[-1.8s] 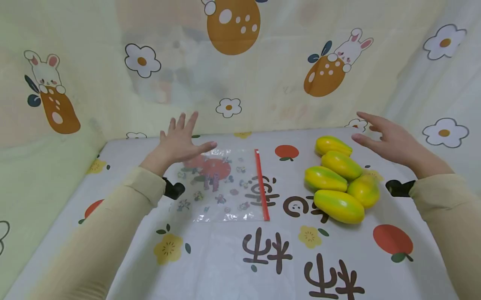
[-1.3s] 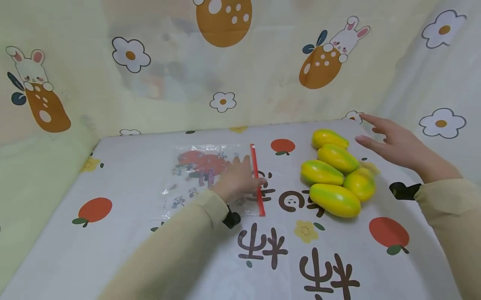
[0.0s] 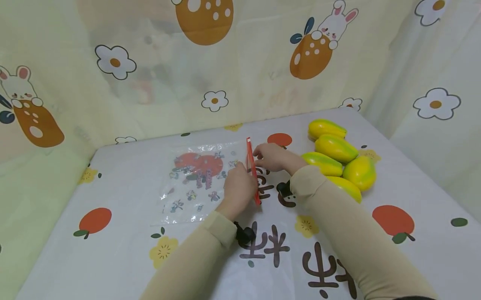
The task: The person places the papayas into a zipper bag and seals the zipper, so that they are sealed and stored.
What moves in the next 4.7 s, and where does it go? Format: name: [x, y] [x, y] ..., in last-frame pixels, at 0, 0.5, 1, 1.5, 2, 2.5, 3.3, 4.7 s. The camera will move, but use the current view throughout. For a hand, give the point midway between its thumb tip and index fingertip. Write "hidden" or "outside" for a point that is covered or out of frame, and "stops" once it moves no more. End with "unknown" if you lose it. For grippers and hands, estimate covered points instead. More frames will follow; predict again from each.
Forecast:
left hand: [256, 176] [247, 172] [250, 186] [250, 182] [248, 180] [246, 179] stops
right hand: [262, 160] [259, 164] [258, 165] [258, 166] [256, 164] [255, 165] [253, 167] [260, 160]

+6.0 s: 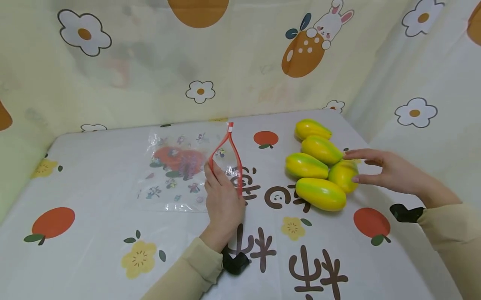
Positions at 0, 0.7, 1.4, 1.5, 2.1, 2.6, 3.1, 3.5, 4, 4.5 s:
yellow-green papaya: [343, 176] [344, 177] [351, 175] [353, 173] [350, 144] [282, 139] [247, 160] [236, 167] [229, 168] [229, 168]
right hand: [351, 170] [344, 184] [355, 177] [359, 174] [365, 138] [298, 131] [262, 150] [251, 155] [253, 150] [267, 146]

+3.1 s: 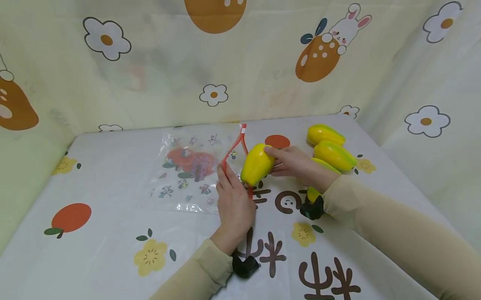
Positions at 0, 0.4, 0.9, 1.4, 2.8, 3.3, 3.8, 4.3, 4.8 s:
yellow-green papaya: [258, 164] [247, 171] [240, 171] stops
yellow-green papaya: [320, 196] [320, 196] [320, 196] [320, 196] [320, 196] [333, 202] [334, 203] [323, 199] [281, 190]
right hand: [273, 154] [262, 159] [264, 154] [279, 150] [351, 184] [340, 192] [341, 199] [333, 194] [293, 184]

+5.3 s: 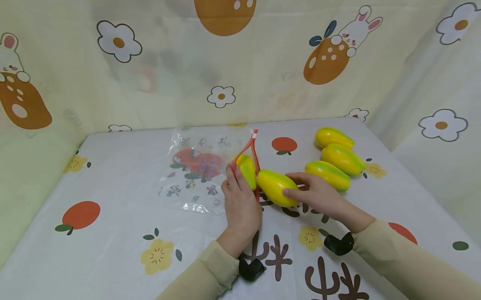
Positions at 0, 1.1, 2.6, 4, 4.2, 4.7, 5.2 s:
yellow-green papaya: [278, 188] [256, 169] [234, 162] stops
yellow-green papaya: [328, 176] [328, 176] [328, 176] [323, 172] [320, 171] [308, 165] [283, 174]
right hand: [289, 182] [267, 163] [333, 152] [322, 171] [323, 163] [320, 153] [298, 164]

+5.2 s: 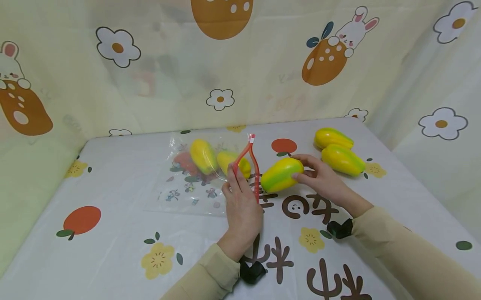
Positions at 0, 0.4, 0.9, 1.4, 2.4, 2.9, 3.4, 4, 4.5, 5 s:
yellow-green papaya: [282, 175] [270, 179] [264, 173] [256, 168] [235, 167] stops
right hand: [297, 165] [287, 168] [281, 166] [272, 166] [273, 163] [315, 152] [351, 145] [334, 155] [335, 162] [344, 155]

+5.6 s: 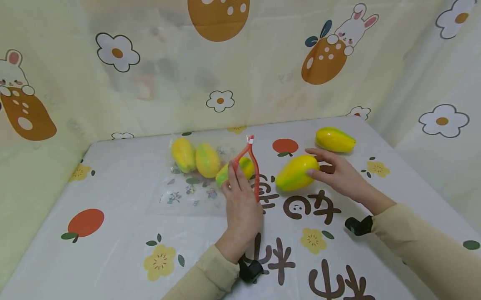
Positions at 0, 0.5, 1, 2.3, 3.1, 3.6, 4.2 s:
yellow-green papaya: [297, 173] [270, 181] [261, 184] [237, 197] [218, 197] stops
right hand: [312, 161] [287, 169] [275, 175] [260, 190] [258, 186] [326, 146] [358, 125]

